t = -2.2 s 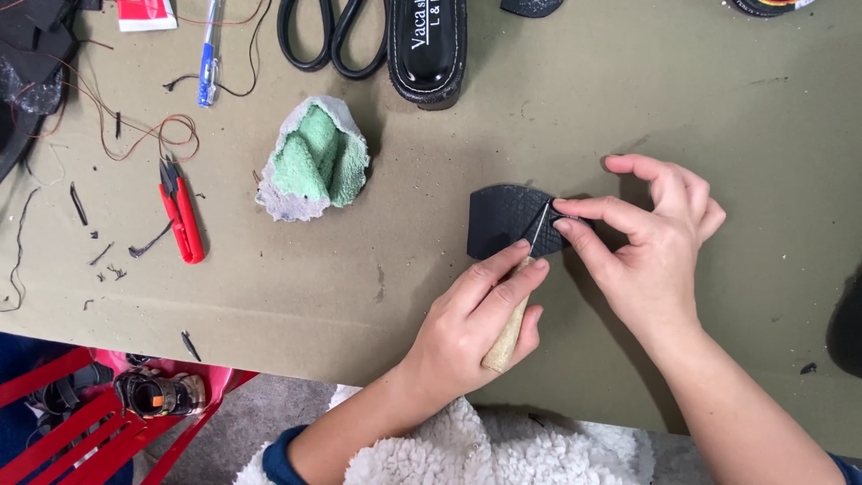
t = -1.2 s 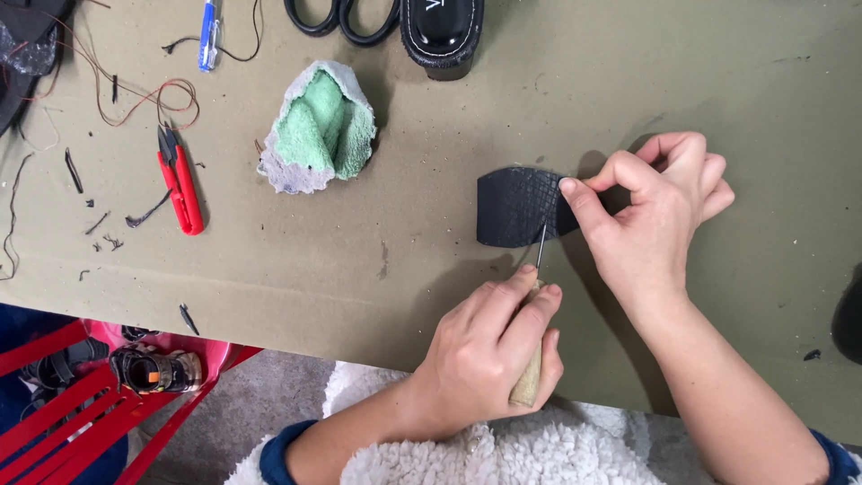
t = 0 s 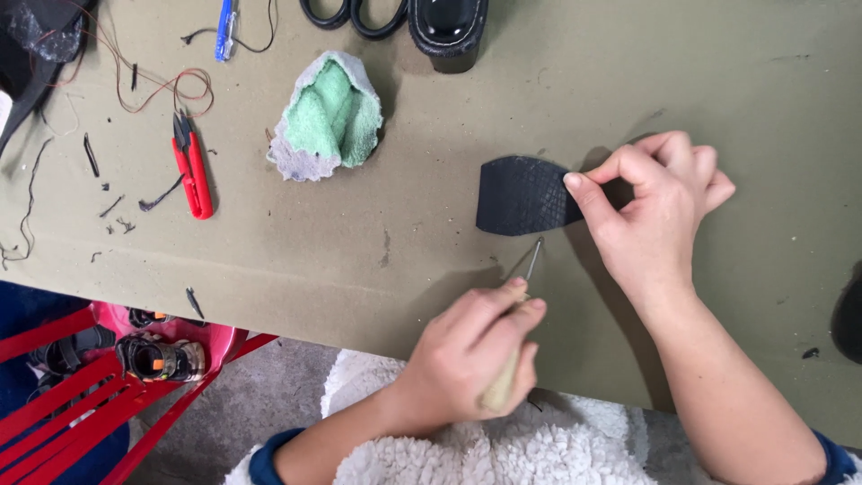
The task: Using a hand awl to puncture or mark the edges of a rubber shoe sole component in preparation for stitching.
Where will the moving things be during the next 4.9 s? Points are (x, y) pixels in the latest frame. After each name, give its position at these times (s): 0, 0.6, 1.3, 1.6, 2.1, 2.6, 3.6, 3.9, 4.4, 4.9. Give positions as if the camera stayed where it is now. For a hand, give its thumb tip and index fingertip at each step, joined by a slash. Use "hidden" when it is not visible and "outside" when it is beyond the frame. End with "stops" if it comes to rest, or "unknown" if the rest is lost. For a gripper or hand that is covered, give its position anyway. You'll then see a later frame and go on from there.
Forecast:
wooden-handled awl: (516, 327) (535, 266) (547, 268) (540, 299) (535, 331) (505, 338) (543, 270) (551, 273) (547, 319) (546, 334)
left hand: (525, 343)/(536, 311) (544, 277)/(557, 248) (558, 279)/(565, 244) (552, 307)/(559, 274) (547, 342)/(553, 308) (516, 352)/(526, 317) (556, 283)/(563, 249) (566, 285)/(570, 249) (561, 330)/(566, 295) (560, 343)/(565, 308)
right hand: (566, 178)/(592, 192) (570, 190)/(576, 184) (573, 178)/(603, 205) (571, 179)/(603, 207) (572, 179)/(604, 210) (577, 179)/(602, 201) (581, 191)/(579, 194) stops

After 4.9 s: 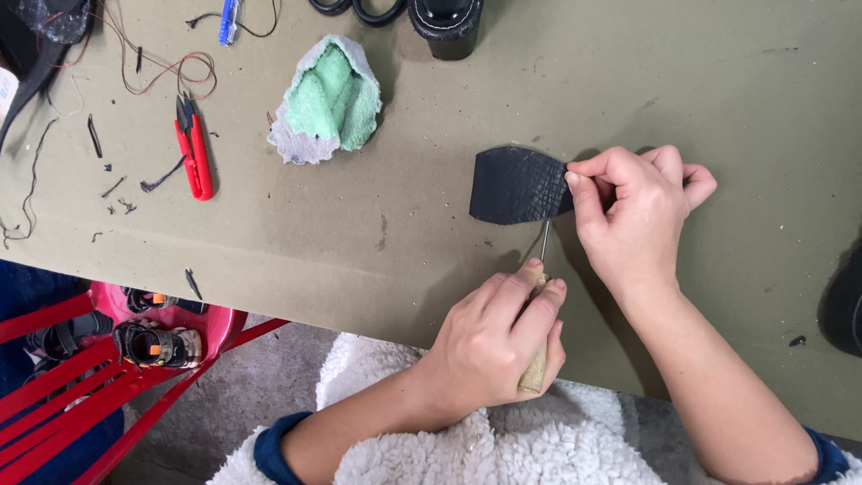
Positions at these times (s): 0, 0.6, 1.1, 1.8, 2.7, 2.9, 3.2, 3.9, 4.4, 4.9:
wooden-handled awl: (537, 310) (524, 295) (551, 253) (554, 297) (546, 318) (544, 303) (561, 264) (574, 281) (567, 301) (548, 308)
left hand: (551, 319)/(556, 285) (533, 303)/(544, 273) (560, 262)/(570, 228) (566, 308)/(574, 273) (559, 330)/(569, 297) (553, 314)/(566, 281) (573, 275)/(583, 244) (592, 291)/(593, 256) (581, 314)/(587, 277) (565, 324)/(570, 287)
right hand: (575, 171)/(573, 184) (583, 181)/(590, 180) (584, 177)/(579, 187) (585, 177)/(582, 198) (585, 184)/(586, 197) (604, 179)/(607, 181) (594, 179)/(592, 184) (593, 177)/(595, 200) (593, 177)/(592, 198) (588, 178)/(591, 194)

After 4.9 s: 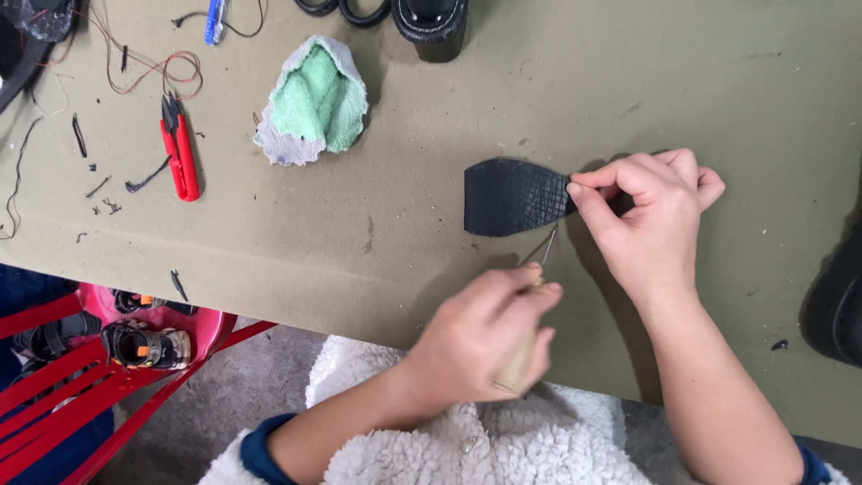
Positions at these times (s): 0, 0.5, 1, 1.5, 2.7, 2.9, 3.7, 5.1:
wooden-handled awl: (529, 314) (390, 212) (536, 197) (557, 198) (543, 190) (546, 184) (327, 191) (578, 235)
black rubber sole piece: (517, 197) (509, 222) (639, 152) (655, 182) (647, 169) (641, 174) (531, 154) (535, 155)
left hand: (546, 330)/(551, 293) (356, 223)/(401, 217) (619, 146)/(585, 155) (625, 175)/(589, 182) (599, 157)/(577, 161) (603, 148)/(586, 162) (230, 161)/(332, 157) (584, 248)/(600, 221)
right hand: (572, 183)/(575, 199) (556, 214)/(582, 211) (692, 201)/(720, 143) (687, 185)/(705, 148) (694, 161)/(679, 160) (713, 162)/(674, 182) (660, 152)/(665, 136) (601, 170)/(604, 164)

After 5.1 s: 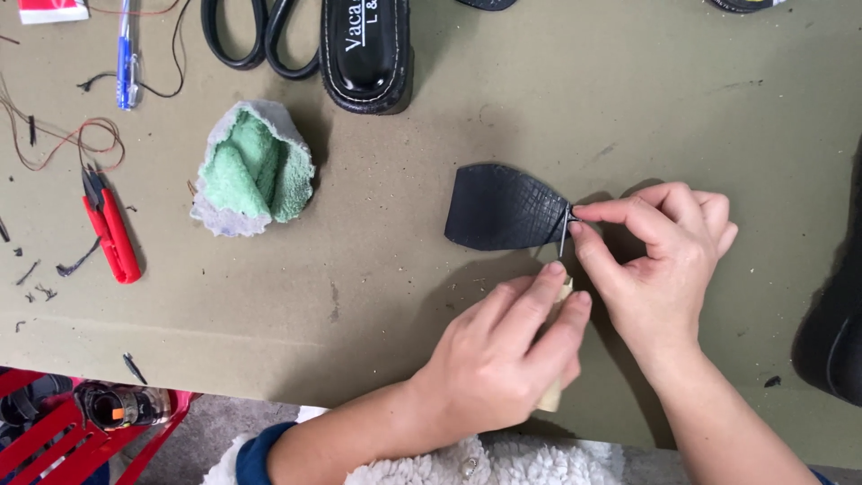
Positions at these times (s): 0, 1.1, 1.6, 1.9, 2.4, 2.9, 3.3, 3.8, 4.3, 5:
wooden-handled awl: (556, 313) (560, 351) (555, 360) (552, 373) (455, 310) (490, 337) (509, 358) (538, 319) (549, 325) (556, 350)
black rubber sole piece: (505, 207) (504, 216) (503, 218) (504, 216) (508, 218) (513, 226) stops
left hand: (564, 328)/(579, 296) (573, 365)/(581, 331) (568, 377)/(576, 347) (568, 392)/(575, 358) (426, 311)/(456, 292) (481, 367)/(501, 310) (527, 361)/(536, 334) (555, 315)/(567, 298) (567, 313)/(579, 296) (579, 347)/(583, 324)
right hand: (577, 218)/(579, 213) (579, 216)/(579, 228) (578, 217)/(579, 229) (577, 217)/(580, 229) (589, 224)/(583, 219) (582, 268)/(588, 268) (604, 223)/(608, 218) (578, 226)/(581, 221) (580, 222)/(578, 223) (577, 219)/(578, 228)

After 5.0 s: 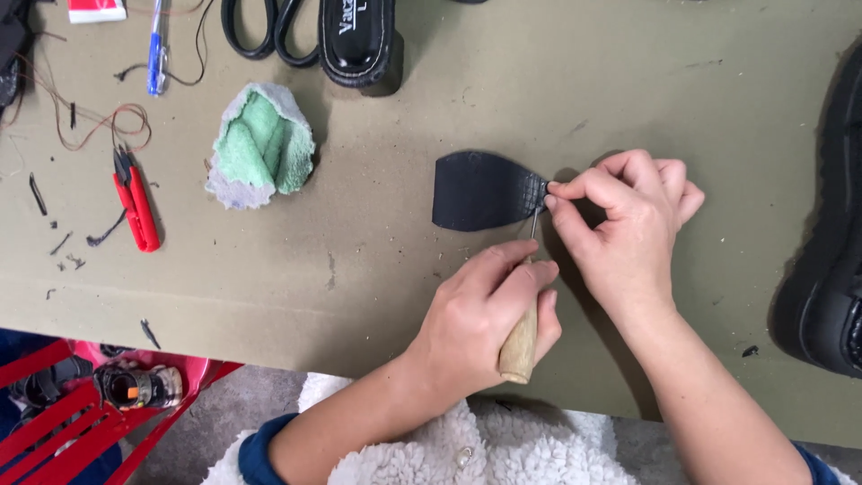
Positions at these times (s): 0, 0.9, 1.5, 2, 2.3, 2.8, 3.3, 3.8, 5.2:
wooden-handled awl: (524, 296) (521, 278) (511, 305) (406, 220) (469, 290) (495, 309) (491, 325) (497, 316) (262, 298)
black rubber sole piece: (488, 190) (489, 189) (486, 200) (474, 203) (463, 200) (463, 202) (462, 212) (459, 212) (434, 226)
left hand: (545, 295)/(547, 272) (539, 269)/(548, 255) (526, 302)/(534, 289) (421, 199)/(433, 205) (504, 267)/(500, 266) (520, 284)/(517, 282) (513, 304)/(510, 303) (521, 297)/(518, 289) (302, 319)/(272, 266)
right hand: (553, 190)/(554, 198) (561, 195)/(557, 198) (562, 194)/(558, 206) (541, 220)/(543, 226) (537, 221)/(541, 224) (541, 222)/(545, 232) (541, 223)/(546, 233) (542, 225)/(544, 236) (483, 218)/(501, 196)

